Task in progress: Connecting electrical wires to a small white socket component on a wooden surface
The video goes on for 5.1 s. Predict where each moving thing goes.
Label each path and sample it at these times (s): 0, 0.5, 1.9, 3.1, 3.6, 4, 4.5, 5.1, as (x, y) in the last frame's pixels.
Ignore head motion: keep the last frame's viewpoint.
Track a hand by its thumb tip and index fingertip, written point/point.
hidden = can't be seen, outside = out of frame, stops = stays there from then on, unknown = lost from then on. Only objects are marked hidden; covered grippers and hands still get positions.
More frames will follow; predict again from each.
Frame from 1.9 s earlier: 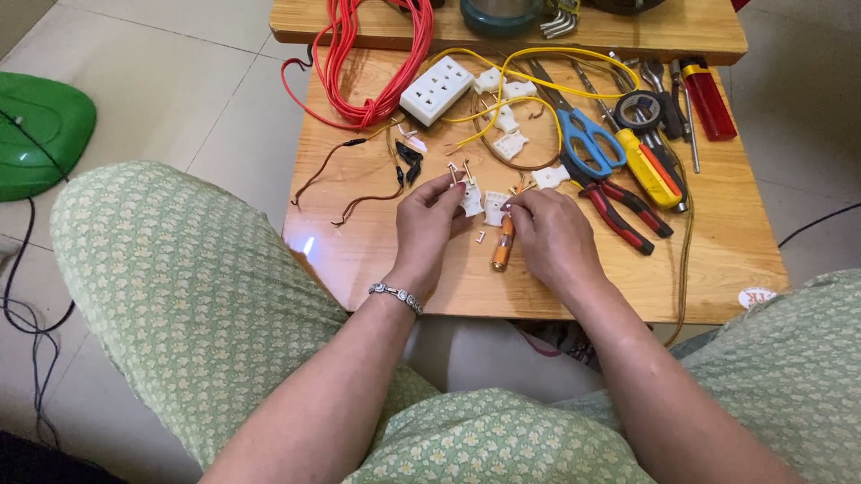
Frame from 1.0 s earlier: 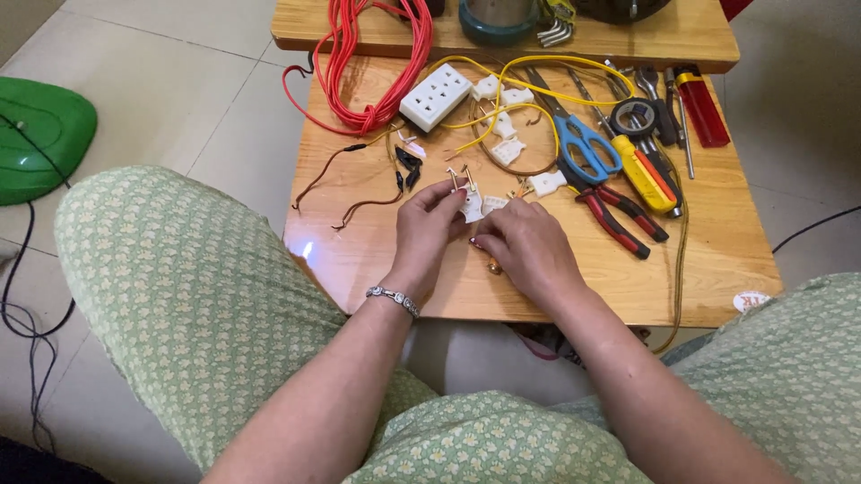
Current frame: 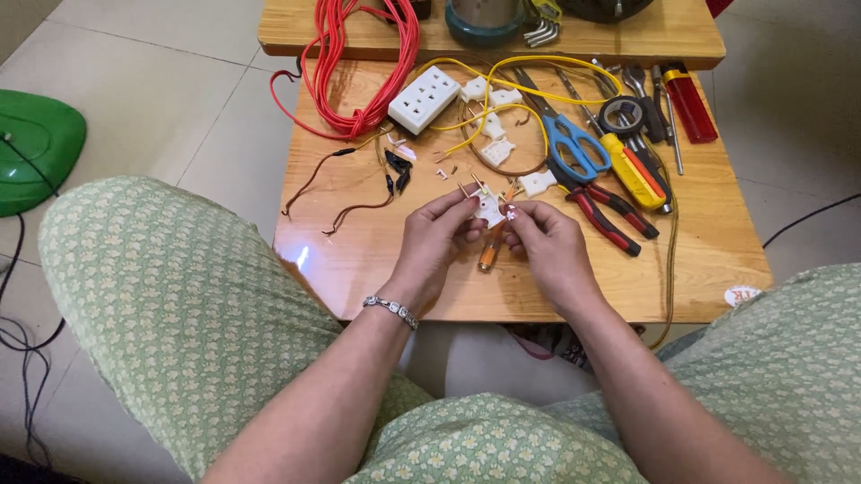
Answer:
white plug half with metal prongs: (488, 208) (489, 208) (493, 210) (484, 213) (483, 212) (483, 214) (482, 215) (492, 228)
left hand: (476, 203)/(473, 190) (479, 205)/(477, 191) (486, 202)/(483, 193) (480, 193)/(478, 201) (482, 199)/(478, 192) (479, 199)/(475, 197) (483, 197)/(477, 187) (492, 202)/(489, 200)
right hand: (512, 213)/(502, 210) (493, 221)/(494, 222) (504, 221)/(502, 218) (495, 229)/(495, 225) (495, 230)/(496, 225) (490, 236)/(490, 228) (488, 236)/(490, 230) (501, 214)/(494, 221)

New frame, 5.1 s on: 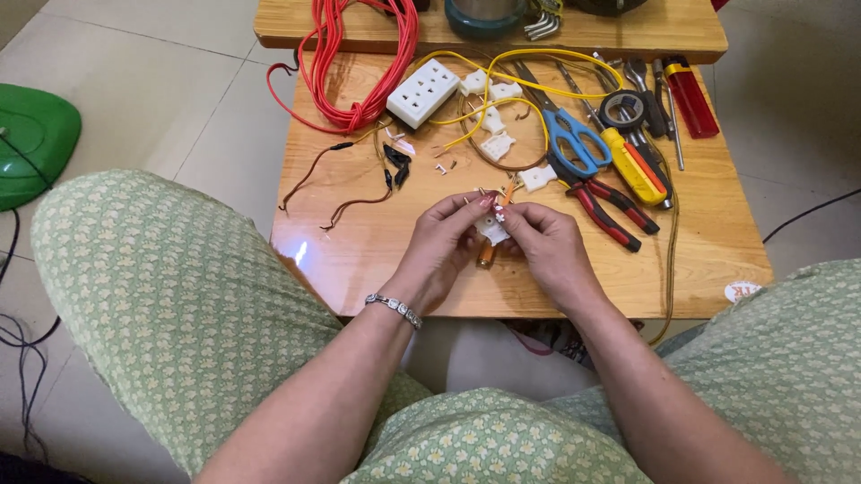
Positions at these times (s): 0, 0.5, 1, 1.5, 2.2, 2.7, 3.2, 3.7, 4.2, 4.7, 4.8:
white plug half with metal prongs: (492, 225) (493, 226) (507, 209) (505, 210) (511, 206) (502, 212) stops
left hand: (493, 199)/(489, 196) (498, 201)/(491, 200) (500, 208)/(495, 196) (497, 202)/(494, 193) (501, 205)/(490, 176) (487, 189)/(489, 179) (487, 189)/(486, 185) (485, 189)/(484, 184) (475, 177)/(488, 184) (494, 200)/(490, 198) (493, 200)/(490, 199)
right hand: (502, 211)/(494, 217) (496, 218)/(492, 224) (516, 195)/(510, 200) (514, 197)/(511, 197) (524, 192)/(516, 196) (516, 198)/(509, 202) (508, 203)/(502, 206) (508, 203)/(502, 206) (514, 199)/(506, 204) stops

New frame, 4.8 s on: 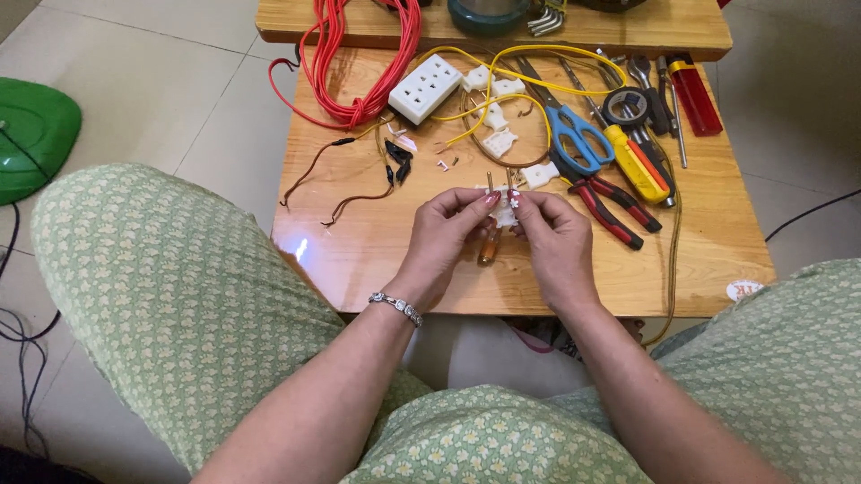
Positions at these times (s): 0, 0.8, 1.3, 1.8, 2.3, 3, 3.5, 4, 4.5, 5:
white plug half with metal prongs: (503, 208) (499, 213) (499, 212) (491, 225) (480, 208) (470, 204) stops
left hand: (495, 199)/(492, 198) (493, 196)/(492, 189) (480, 175)/(497, 189) (487, 195)/(489, 199) (472, 185)/(473, 188) (455, 177)/(460, 182) (454, 180)/(457, 183) stops
right hand: (513, 196)/(509, 200) (514, 199)/(506, 203) (512, 198)/(504, 204) (496, 216)/(492, 220) (513, 210)/(506, 196) (496, 211)/(492, 194) (490, 217)/(488, 204) (498, 215)/(490, 202) (495, 222)/(488, 211) (495, 220)/(493, 211)

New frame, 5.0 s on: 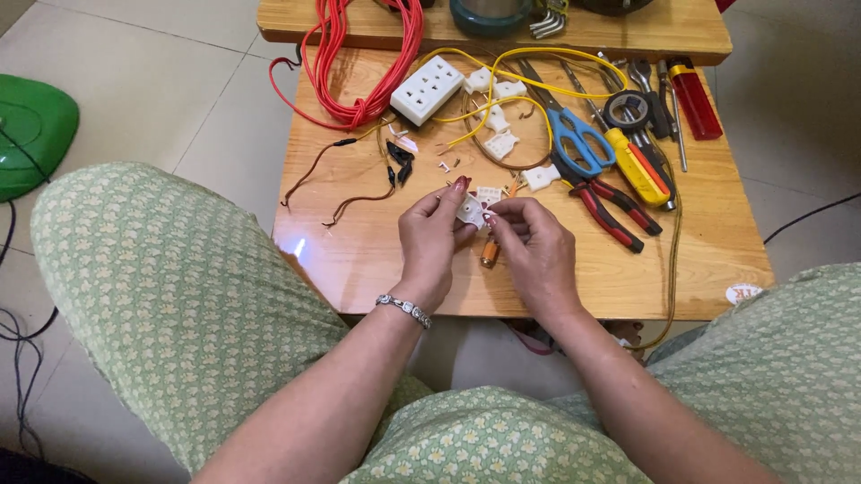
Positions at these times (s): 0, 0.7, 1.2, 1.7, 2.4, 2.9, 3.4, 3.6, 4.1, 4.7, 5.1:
right hand: (496, 221)/(494, 211) (500, 215)/(498, 211) (495, 216)/(496, 212) (488, 220)/(488, 214) (486, 213)/(485, 209) (483, 214)/(487, 212) (480, 213)/(491, 210) (479, 211)/(490, 205) (473, 213)/(482, 204) stops

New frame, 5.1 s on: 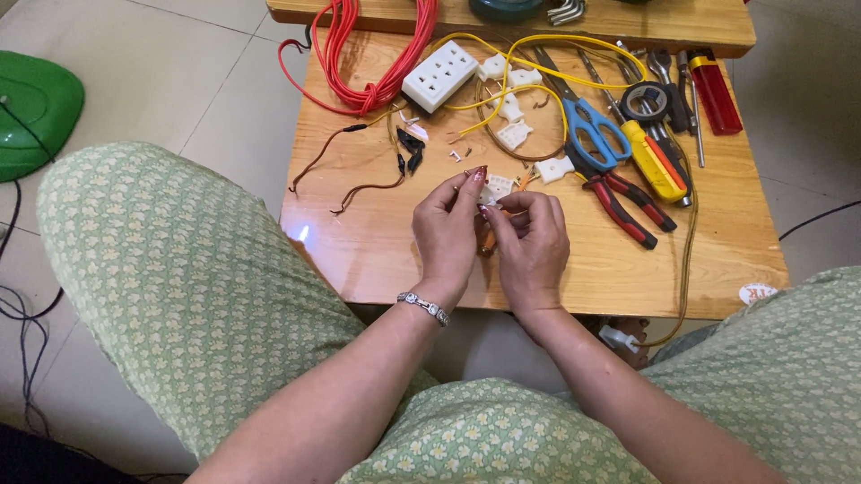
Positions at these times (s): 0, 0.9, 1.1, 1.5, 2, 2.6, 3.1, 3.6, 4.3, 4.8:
left hand: (482, 176)/(481, 173) (478, 175)/(477, 175) (475, 173)/(474, 170) (479, 175)/(478, 172) (479, 177)/(477, 175) (471, 172)/(470, 172) (474, 173)/(472, 172) (484, 181)/(481, 180) (475, 177)/(478, 175) (496, 187)/(495, 180)
right hand: (483, 206)/(505, 204) (485, 208)/(497, 208) (482, 207)/(503, 206) (485, 206)/(500, 208) (480, 211)/(494, 211) (481, 216)/(484, 208) (482, 215)/(483, 209) (482, 219)/(480, 214) (475, 216)/(481, 209) (478, 219)/(487, 218)

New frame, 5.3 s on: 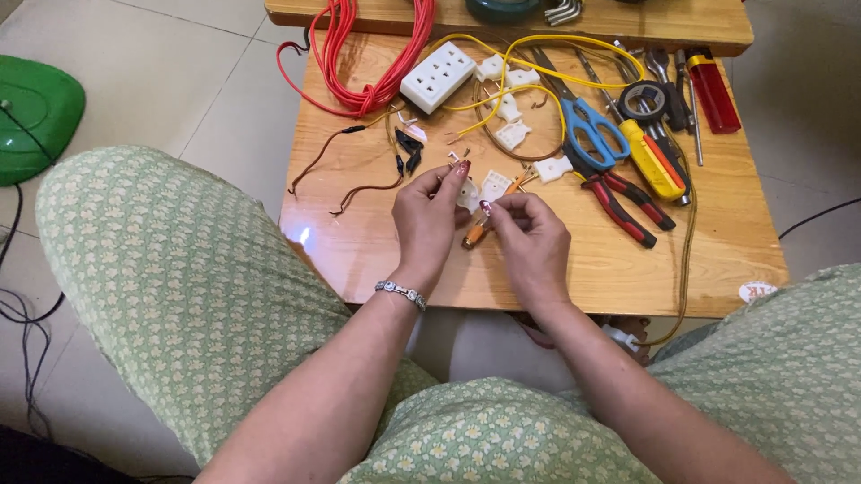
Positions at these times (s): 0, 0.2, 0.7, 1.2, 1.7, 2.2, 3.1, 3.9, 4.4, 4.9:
white plug half with metal prongs: (468, 196) (471, 197) (475, 194) (479, 197) (479, 197) (482, 197) (486, 196) (493, 193) (488, 196) (491, 201)
left hand: (463, 169)/(462, 171) (463, 173)/(463, 174) (466, 166)/(465, 169) (466, 169)/(467, 174) (468, 169)/(469, 172) (470, 171)/(471, 173) (477, 170)/(479, 170) (484, 172)/(485, 169) (478, 169)/(480, 173) (488, 174)/(491, 180)
right hand: (488, 209)/(492, 211) (497, 203)/(499, 202) (496, 201)/(498, 202) (489, 207)/(490, 206) (488, 204)/(489, 204) (491, 202)/(493, 203) (495, 198)/(506, 204) (496, 198)/(504, 186) (512, 192)/(502, 195) (500, 206)/(496, 201)

